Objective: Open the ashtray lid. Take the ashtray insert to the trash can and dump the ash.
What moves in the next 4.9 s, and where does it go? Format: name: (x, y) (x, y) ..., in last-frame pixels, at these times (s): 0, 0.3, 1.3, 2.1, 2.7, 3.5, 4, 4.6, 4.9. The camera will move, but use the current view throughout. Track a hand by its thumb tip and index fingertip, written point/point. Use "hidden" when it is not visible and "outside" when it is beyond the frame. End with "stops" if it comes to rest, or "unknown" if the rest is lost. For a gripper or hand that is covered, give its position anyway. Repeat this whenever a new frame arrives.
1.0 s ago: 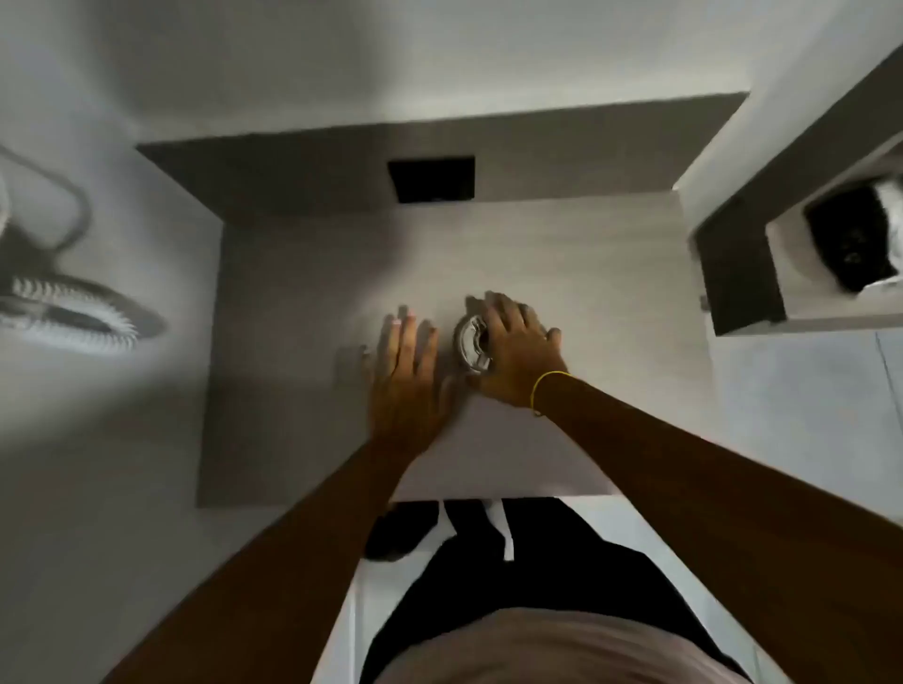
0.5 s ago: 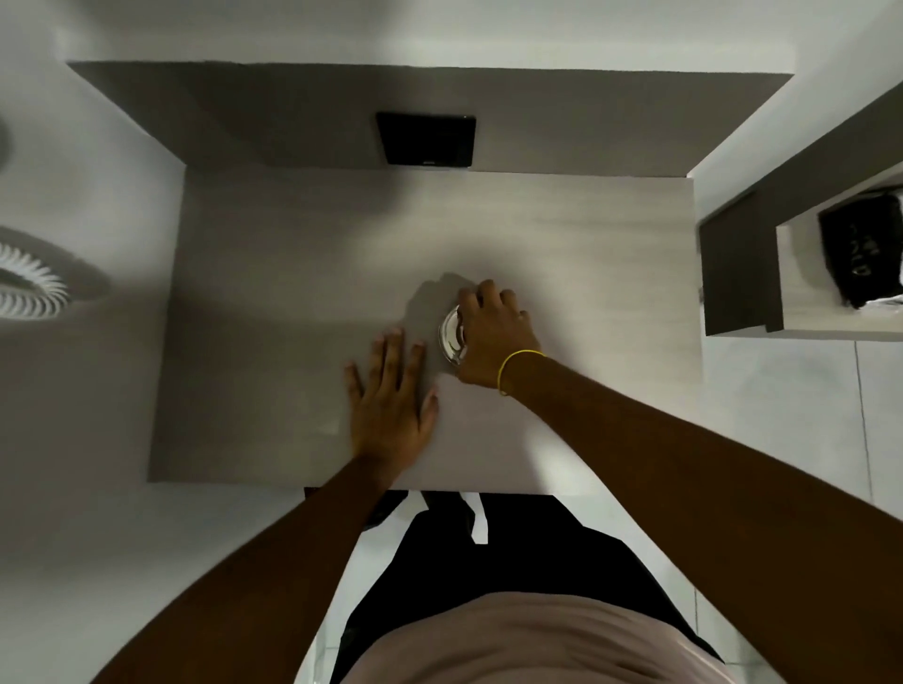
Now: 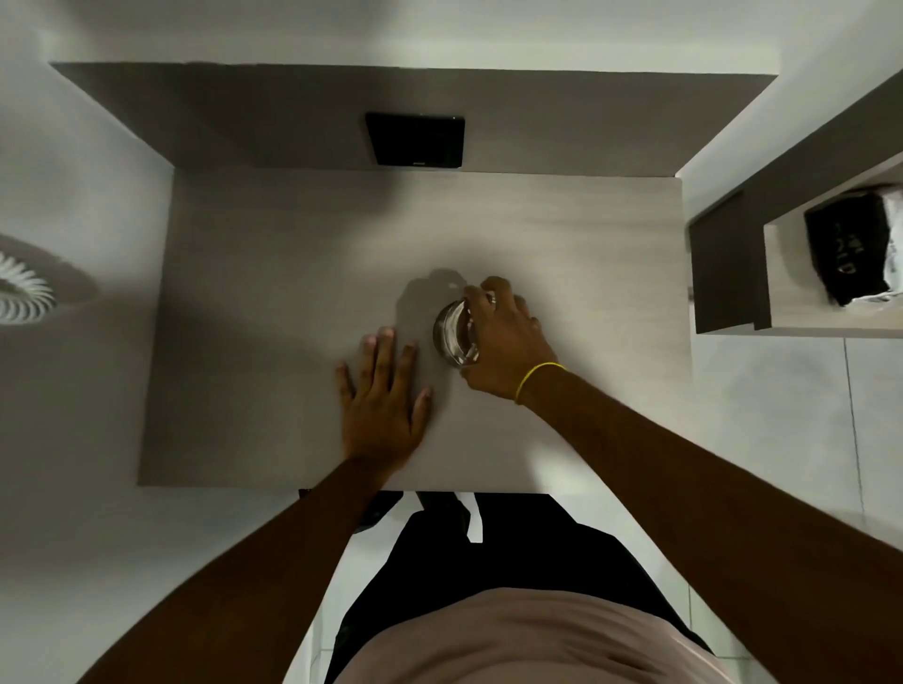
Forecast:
metal ashtray lid with center hole: (470, 331) (577, 336) (592, 341) stops
round metal ashtray insert bowl: hidden (468, 335) (468, 335) (392, 388) (299, 533) hidden hidden (340, 496) (327, 524)
left hand: (424, 387)/(403, 339) (423, 388)/(402, 343) (424, 389)/(401, 342) (381, 446)/(338, 404) (325, 611)/(288, 593) (354, 584)/(314, 569) (356, 582)/(321, 563) (352, 587)/(319, 564) (341, 609)/(307, 587)
right hand: (468, 373)/(469, 295) (550, 371)/(584, 296) (496, 332)/(507, 296) (420, 381)/(401, 360) (303, 532)/(261, 508) (343, 495)/(307, 496) (343, 492)/(306, 492) (345, 491)/(329, 463) (339, 521)/(338, 508)

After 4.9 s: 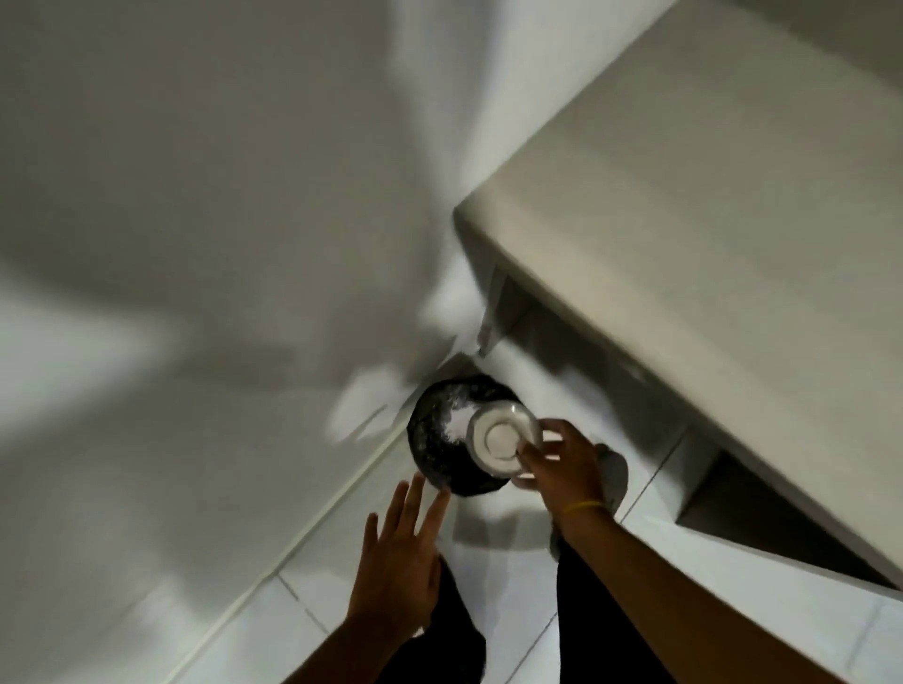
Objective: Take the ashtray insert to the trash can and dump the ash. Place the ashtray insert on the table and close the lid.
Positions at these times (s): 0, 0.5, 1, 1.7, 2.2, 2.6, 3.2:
round metal ashtray insert bowl: (504, 439) outside outside outside outside outside hidden
left hand: (438, 545)/(443, 485) (761, 337)/(759, 269) outside (889, 316)/(892, 260) (885, 316)/(899, 257) (884, 319)/(901, 257) (902, 316)/(897, 260)
right hand: (517, 447)/(530, 432) outside outside outside outside outside outside

